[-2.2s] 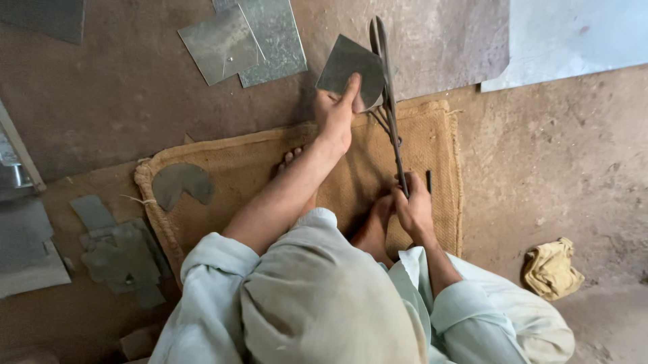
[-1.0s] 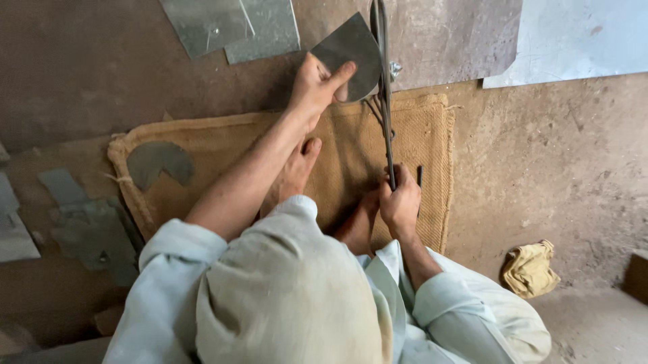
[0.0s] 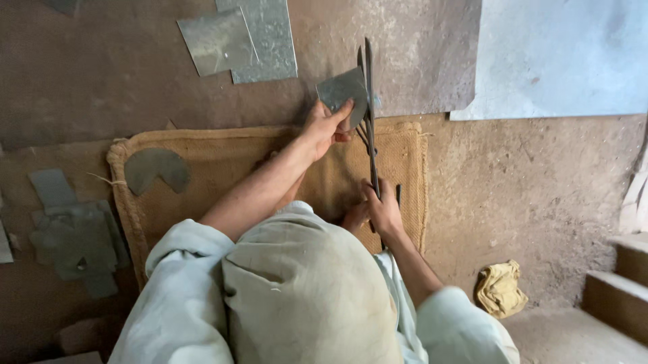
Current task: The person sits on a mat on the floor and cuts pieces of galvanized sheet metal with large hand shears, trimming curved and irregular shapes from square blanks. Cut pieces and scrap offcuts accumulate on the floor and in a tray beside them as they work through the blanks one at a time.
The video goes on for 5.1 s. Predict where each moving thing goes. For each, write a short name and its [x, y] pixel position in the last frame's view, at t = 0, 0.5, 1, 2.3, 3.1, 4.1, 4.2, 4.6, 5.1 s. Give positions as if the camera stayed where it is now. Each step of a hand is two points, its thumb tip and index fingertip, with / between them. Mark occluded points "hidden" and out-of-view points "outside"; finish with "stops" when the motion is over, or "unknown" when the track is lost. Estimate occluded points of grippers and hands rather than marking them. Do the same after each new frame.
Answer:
left hand: [351, 99]/[337, 105] [351, 93]/[332, 98] [356, 103]/[336, 107] [352, 116]/[349, 89] [349, 117]/[340, 86] [342, 119]/[342, 87] [340, 112]/[334, 86] [339, 96]/[329, 98] [336, 95]/[331, 90]

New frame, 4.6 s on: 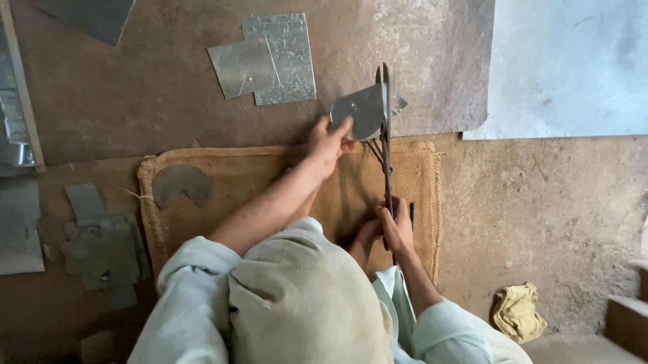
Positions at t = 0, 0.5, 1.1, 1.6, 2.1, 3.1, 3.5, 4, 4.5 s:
large hand shears: [387, 152] [384, 149] [383, 150] [381, 149] [379, 150] [374, 152] [373, 148] [376, 151] [385, 158]
galvanized sheet metal piece: [357, 112] [357, 113] [355, 116] [353, 122] [352, 126] [341, 150] [313, 28] [359, 78] [376, 88]
left hand: [351, 121]/[341, 122] [348, 119]/[343, 114] [350, 117]/[341, 111] [348, 122]/[336, 108] [344, 129]/[334, 111] [334, 156]/[329, 146] [312, 41]/[293, 25] [349, 59]/[351, 46] [364, 97]/[360, 63]

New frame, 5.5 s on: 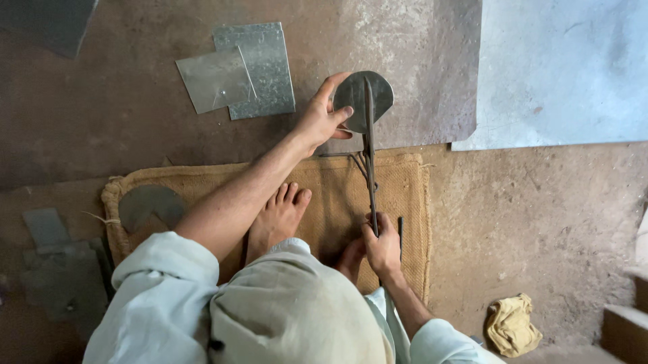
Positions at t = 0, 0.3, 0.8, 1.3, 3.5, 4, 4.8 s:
large hand shears: [371, 167] [370, 159] [370, 161] [371, 161] hidden hidden [380, 156]
galvanized sheet metal piece: [362, 101] [362, 97] [366, 113] [367, 119] hidden [334, 87] [369, 93]
left hand: [352, 111]/[348, 75] [352, 109]/[349, 68] [349, 127]/[342, 89] [353, 128]/[345, 92] [362, 76]/[347, 50] [363, 90]/[347, 62] [357, 103]/[353, 73]

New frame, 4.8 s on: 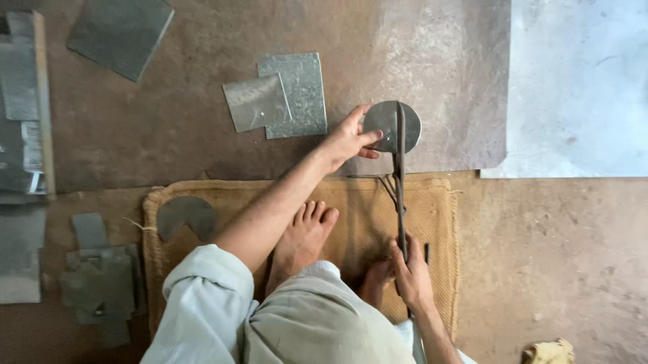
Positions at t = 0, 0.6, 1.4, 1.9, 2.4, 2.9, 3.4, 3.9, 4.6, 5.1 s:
large hand shears: [400, 187] [401, 190] [403, 185] [405, 193] [405, 189] [404, 185] [405, 187] [407, 189] [410, 204] [410, 204]
galvanized sheet metal piece: [391, 127] [399, 132] [397, 142] [398, 146] [400, 147] [398, 157] [401, 157] [399, 143] [345, 142] [265, 172]
left hand: [380, 136]/[376, 108] [386, 139]/[385, 106] [383, 150]/[382, 123] [390, 147]/[389, 120] [386, 155]/[384, 121] [383, 164]/[382, 141] [383, 156]/[382, 144] [381, 139]/[380, 132] [332, 162]/[326, 158] [261, 184]/[247, 177]
right hand: [394, 246]/[402, 235] [393, 249]/[397, 244] [391, 242]/[398, 234] [396, 242]/[405, 230] [395, 239]/[399, 232] [392, 249]/[394, 240] [393, 248]/[401, 235] [396, 243]/[406, 228] [344, 164]/[348, 156] [347, 195]/[337, 193]

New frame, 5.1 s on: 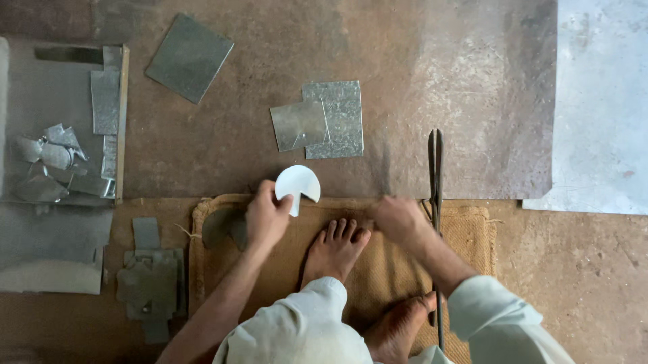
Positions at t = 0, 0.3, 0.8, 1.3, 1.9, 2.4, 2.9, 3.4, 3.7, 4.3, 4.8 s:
galvanized sheet metal piece: [300, 125] [300, 125] [313, 117] [406, 171] [408, 175] [407, 174] [405, 181] [405, 169] [408, 177] stops
left hand: [293, 198]/[280, 190] [289, 157]/[264, 111] [303, 145]/[290, 97] [403, 208]/[389, 163] [417, 212]/[408, 175] [414, 212]/[410, 174] [411, 214]/[409, 181] [401, 205]/[407, 168] [405, 215]/[410, 182] [400, 214]/[412, 176] [390, 205]/[413, 174]
right hand: [377, 214]/[367, 212] [423, 113]/[428, 100] [423, 269]/[446, 259] [423, 278]/[436, 278] [430, 284]/[443, 268] [428, 280]/[428, 272] [426, 276]/[434, 271] [426, 280]/[430, 275] [416, 280]/[422, 278] stops

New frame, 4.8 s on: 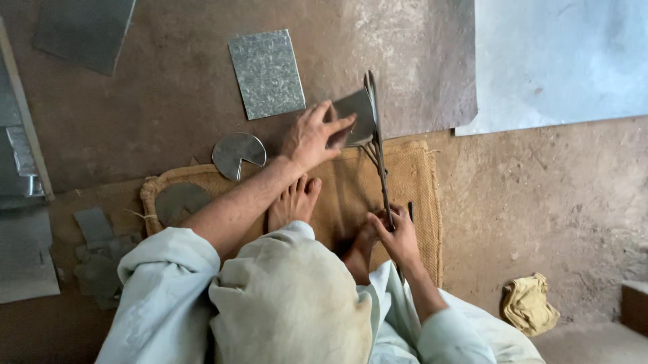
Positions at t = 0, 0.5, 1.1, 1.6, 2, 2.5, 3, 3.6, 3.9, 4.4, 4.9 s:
left hand: [339, 153]/[356, 118] [344, 142]/[357, 118] [337, 147]/[358, 126] [332, 147]/[359, 130] [323, 152]/[353, 136] [320, 142]/[350, 135] [349, 133]/[349, 139] [350, 135]/[345, 132] [351, 130]/[349, 129] [355, 124]/[345, 123] [360, 134]/[346, 142]
right hand: [370, 217]/[377, 216] [376, 217]/[381, 216] [375, 223]/[383, 215] [376, 221]/[383, 221] [379, 222]/[383, 220] [384, 225]/[387, 218] [385, 217]/[388, 212] [383, 223]/[386, 213] [387, 222]/[391, 208] [388, 214]/[389, 208] [387, 227]/[390, 223]

